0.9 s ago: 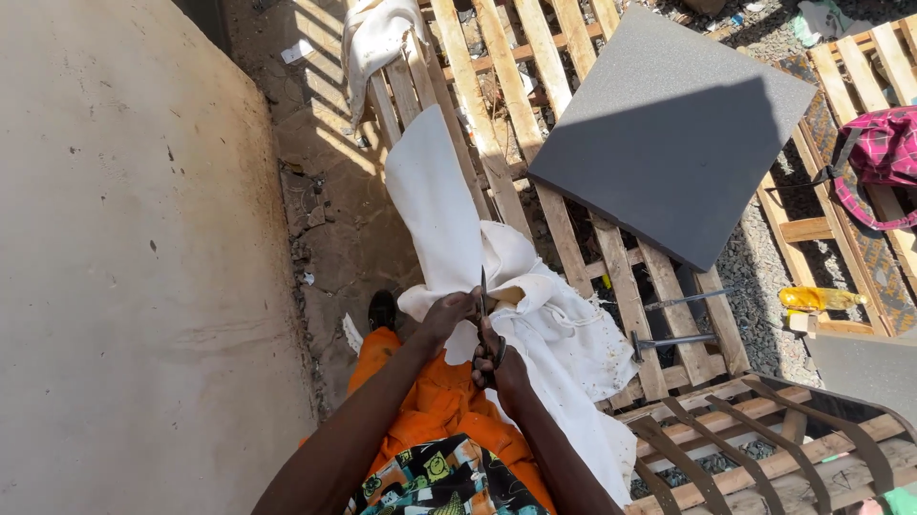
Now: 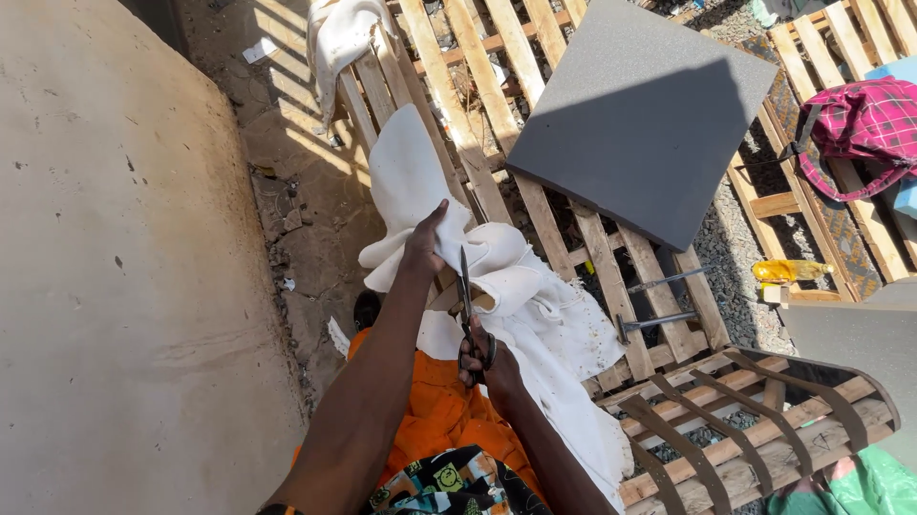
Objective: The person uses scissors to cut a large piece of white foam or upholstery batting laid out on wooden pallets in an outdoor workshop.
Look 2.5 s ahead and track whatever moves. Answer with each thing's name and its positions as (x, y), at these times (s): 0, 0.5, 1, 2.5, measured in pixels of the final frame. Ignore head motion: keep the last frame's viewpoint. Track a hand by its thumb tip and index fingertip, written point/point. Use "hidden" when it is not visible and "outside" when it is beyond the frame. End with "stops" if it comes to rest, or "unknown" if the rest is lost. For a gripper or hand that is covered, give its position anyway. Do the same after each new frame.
large white foam batting sheet: (487, 272) (460, 274) (467, 283) (467, 279)
black-handled metal scissors: (467, 309) (434, 338) (455, 344) (462, 316)
left hand: (447, 204)/(452, 204) (362, 279)/(369, 272) (450, 305)/(436, 302) (441, 309)/(438, 307)
right hand: (479, 318)/(467, 353) (446, 342)/(441, 381) (459, 350)/(445, 385) (467, 312)/(458, 354)

